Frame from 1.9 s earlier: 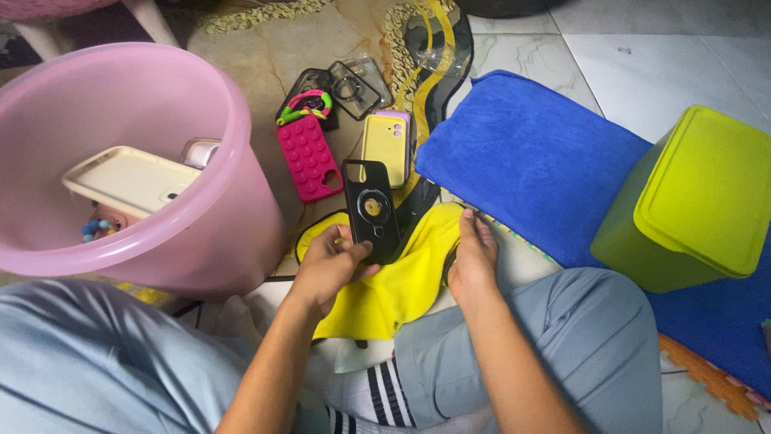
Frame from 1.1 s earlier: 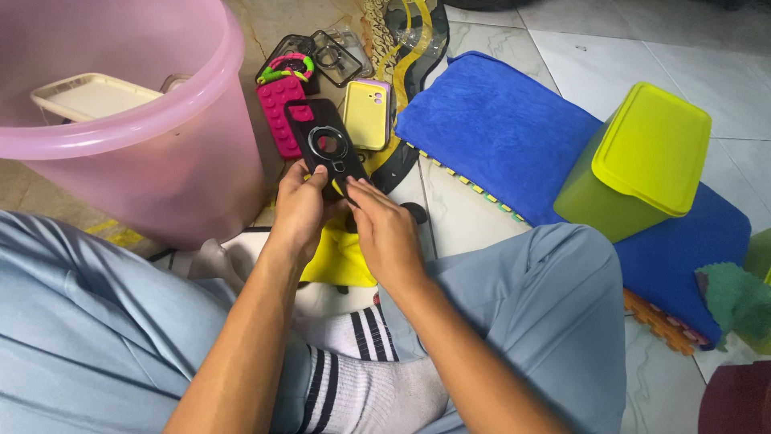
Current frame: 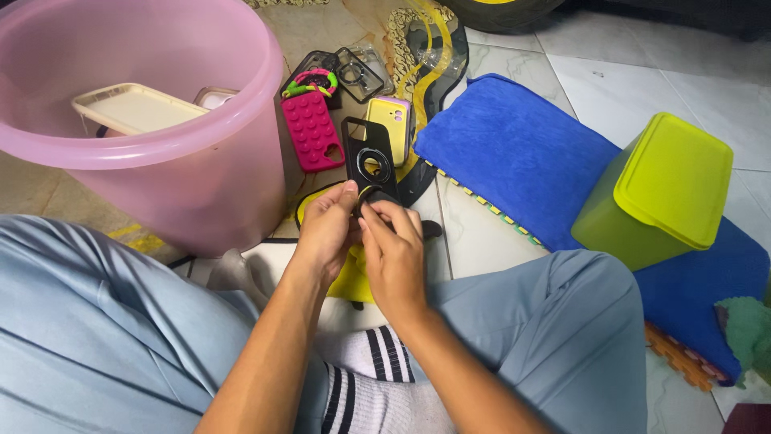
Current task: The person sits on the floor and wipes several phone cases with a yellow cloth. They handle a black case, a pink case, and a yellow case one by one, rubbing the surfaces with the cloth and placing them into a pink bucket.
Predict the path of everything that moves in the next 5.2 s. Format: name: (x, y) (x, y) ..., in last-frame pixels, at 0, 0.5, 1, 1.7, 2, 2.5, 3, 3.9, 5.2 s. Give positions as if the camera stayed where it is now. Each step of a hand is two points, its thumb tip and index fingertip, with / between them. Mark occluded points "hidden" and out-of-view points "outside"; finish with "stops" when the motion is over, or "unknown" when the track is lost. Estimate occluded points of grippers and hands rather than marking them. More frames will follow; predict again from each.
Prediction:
black phone case with ring: (371, 168) (371, 179) (377, 184) (369, 188) (362, 185) (347, 181) (362, 194) (367, 189) (367, 202)
left hand: (353, 184)/(370, 192) (356, 192)/(371, 199) (369, 206)/(382, 208) (358, 201)/(374, 204) (346, 190)/(360, 193) (329, 183)/(343, 181) (347, 183)/(353, 188) (349, 171)/(362, 191) (349, 184)/(361, 197)
right hand: (366, 230)/(364, 207) (373, 218)/(366, 193) (377, 211)/(374, 190) (376, 208)/(366, 191) (372, 220)/(362, 205) (355, 225)/(347, 205) (371, 202)/(362, 182) (368, 217)/(363, 194) (391, 203)/(396, 187)

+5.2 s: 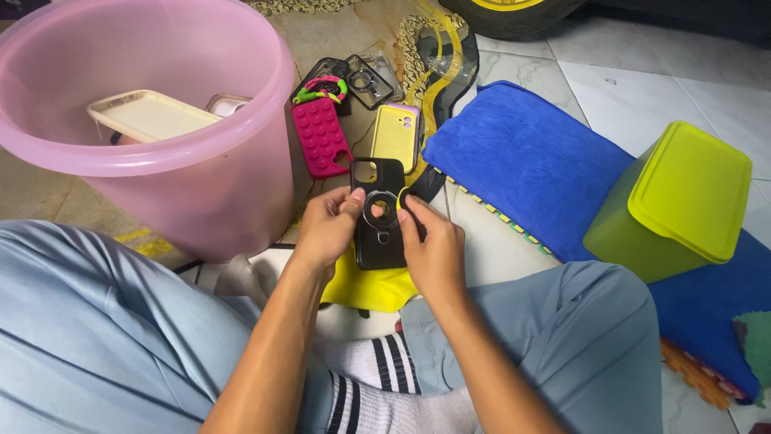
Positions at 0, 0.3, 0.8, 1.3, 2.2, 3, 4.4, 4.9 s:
black phone case with ring: (379, 212) (376, 213) (366, 209) (371, 205) (384, 250) (375, 270) (378, 265) (377, 275)
yellow cloth with dark backing: (367, 277) (366, 279) (372, 282) (375, 278) (362, 274) (354, 273) (361, 266) (355, 267)
left hand: (362, 193)/(374, 207) (357, 190)/(372, 201) (340, 190)/(359, 195) (343, 188)/(361, 190) (380, 195)/(379, 187) (366, 215)/(375, 214) (373, 221)/(376, 223) (377, 226)/(383, 222)
right hand: (404, 214)/(409, 197) (401, 217)/(408, 203) (397, 233)/(403, 221) (402, 228)/(406, 214) (396, 229)/(395, 213) (376, 250)/(374, 235) (381, 320)/(372, 309) (388, 283)/(391, 273)

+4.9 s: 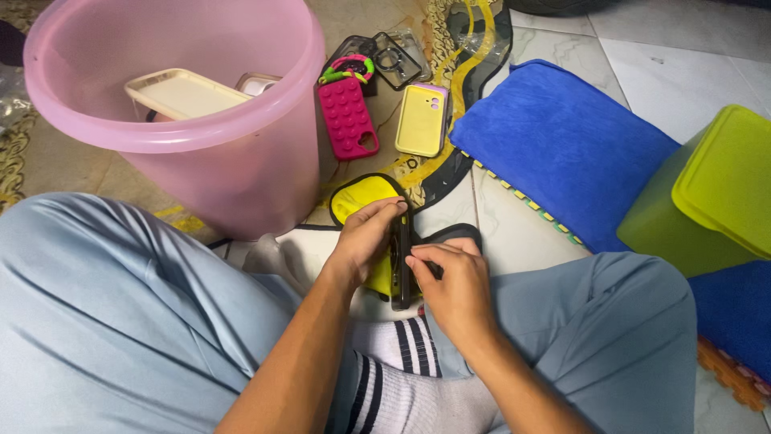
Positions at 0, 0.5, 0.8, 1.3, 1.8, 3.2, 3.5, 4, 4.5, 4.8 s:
black phone case with ring: (401, 254) (406, 240) (411, 236) (404, 233) (428, 202) (405, 223) (418, 211) (423, 209) (416, 210) (407, 216)
yellow cloth with dark backing: (381, 245) (379, 229) (385, 223) (400, 245) (407, 256) (397, 245) (410, 252) (418, 250) (416, 258) (414, 263)
left hand: (404, 205)/(409, 201) (415, 260)/(409, 236) (414, 256)/(411, 233) (396, 236)/(401, 219) (403, 208)/(398, 196) (417, 220)/(407, 221) (423, 217)/(422, 206) (423, 218)/(427, 202) (422, 217)/(422, 206) (421, 212)/(420, 197)
right hand: (414, 262)/(417, 253) (417, 240)/(419, 228) (428, 227)/(424, 214) (412, 240)/(405, 226) (441, 214)/(440, 207) (413, 226)/(405, 202) (449, 202)/(449, 179) (459, 204)/(456, 180) (448, 202)/(445, 180) (426, 216)/(415, 189)

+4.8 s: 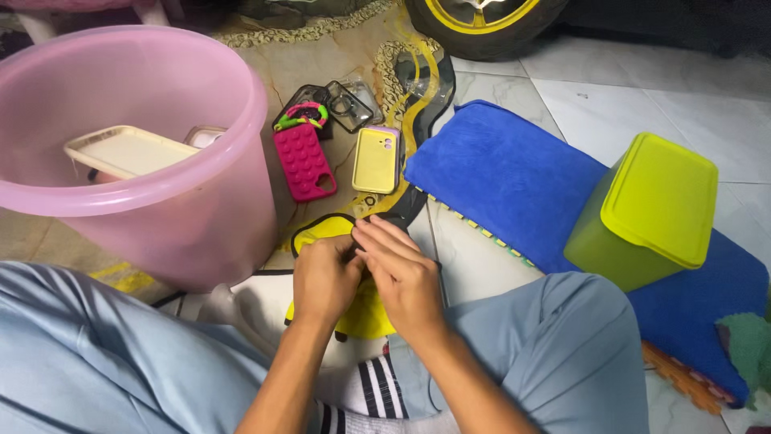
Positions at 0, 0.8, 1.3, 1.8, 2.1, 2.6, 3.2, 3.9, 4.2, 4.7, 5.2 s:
black phone case with ring: (357, 248) (373, 231) (385, 219) (371, 220) (375, 217) (364, 229) (377, 236) (372, 239) (365, 239) (362, 248) (370, 232)
yellow cloth with dark backing: (363, 295) (372, 285) (369, 278) (369, 277) (372, 276) (367, 280) (367, 289) (381, 287) (374, 282) (369, 287) (375, 280)
left hand: (369, 243)/(368, 228) (366, 237)/(368, 220) (357, 225)/(353, 209) (353, 230)/(358, 211) (353, 225)/(354, 205) (363, 229)/(364, 208) (367, 228)/(366, 211) (373, 234)/(360, 229) (363, 241)/(359, 235) (367, 246)/(355, 242) (367, 236)/(369, 221)
right hand: (371, 247)/(358, 222) (403, 217)/(402, 194) (442, 216)/(441, 193) (411, 218)/(415, 203) (427, 212)/(432, 194) (398, 222)/(403, 203) (402, 219)/(407, 197) (407, 224)/(411, 211) (391, 231)/(391, 208) (385, 235)/(377, 211) (400, 227)/(402, 202)

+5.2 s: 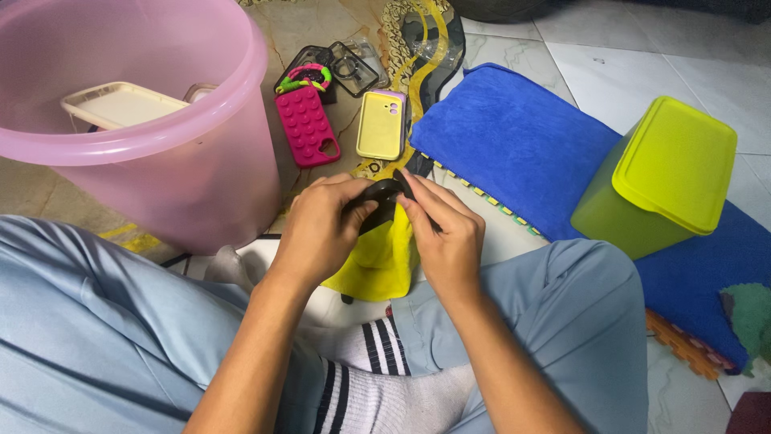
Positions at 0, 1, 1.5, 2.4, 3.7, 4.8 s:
black phone case with ring: (376, 204) (360, 206) (364, 211) (370, 215) (390, 207) (388, 229)
yellow cloth with dark backing: (379, 252) (373, 256) (372, 260) (378, 257) (373, 263) (360, 267)
left hand: (373, 207)/(375, 193) (372, 202)/(368, 176) (385, 205)/(359, 168) (378, 200)/(349, 148) (375, 202)/(383, 203) (373, 208)/(385, 211)
right hand: (406, 199)/(409, 173) (382, 208)/(375, 178) (388, 207)/(380, 181) (398, 200)/(390, 174) (421, 183)/(426, 166) (379, 235)/(381, 227)

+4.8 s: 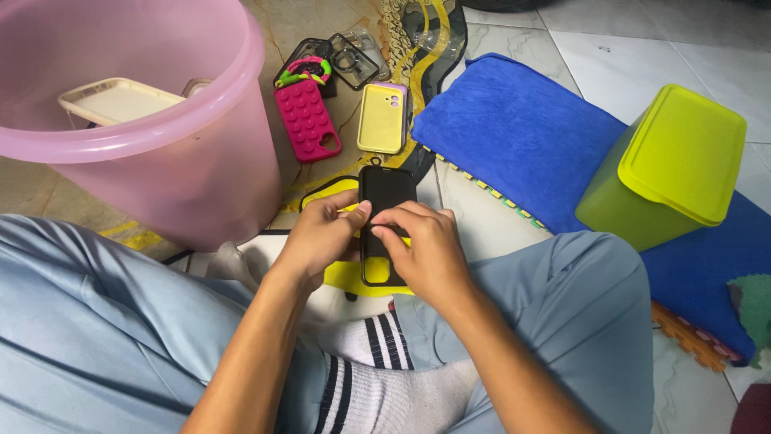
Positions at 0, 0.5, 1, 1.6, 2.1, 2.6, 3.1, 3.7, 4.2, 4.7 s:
black phone case with ring: (388, 224) (397, 233) (393, 219) (382, 204) (376, 206) (367, 198) (352, 200) (351, 178) stops
yellow cloth with dark backing: (359, 263) (362, 252) (364, 259) (371, 263) (379, 264) (372, 257) (360, 267) (352, 263) (368, 256) (370, 258)
left hand: (372, 203)/(384, 206) (377, 211)/(385, 201) (373, 203)/(381, 192) (357, 192)/(359, 176) (356, 195)/(358, 177) (336, 191)/(330, 176) (332, 165)/(358, 179) (330, 170)/(350, 166) (333, 181)/(349, 169) (332, 180)/(346, 168)
right hand: (379, 231)/(380, 222) (404, 220)/(406, 210) (382, 220)/(385, 207) (391, 219)/(391, 209) (390, 214)/(393, 205) (401, 192)/(403, 186) (358, 206)/(364, 199) (343, 197)/(347, 186) (384, 176)/(387, 167) (375, 206)/(379, 198)

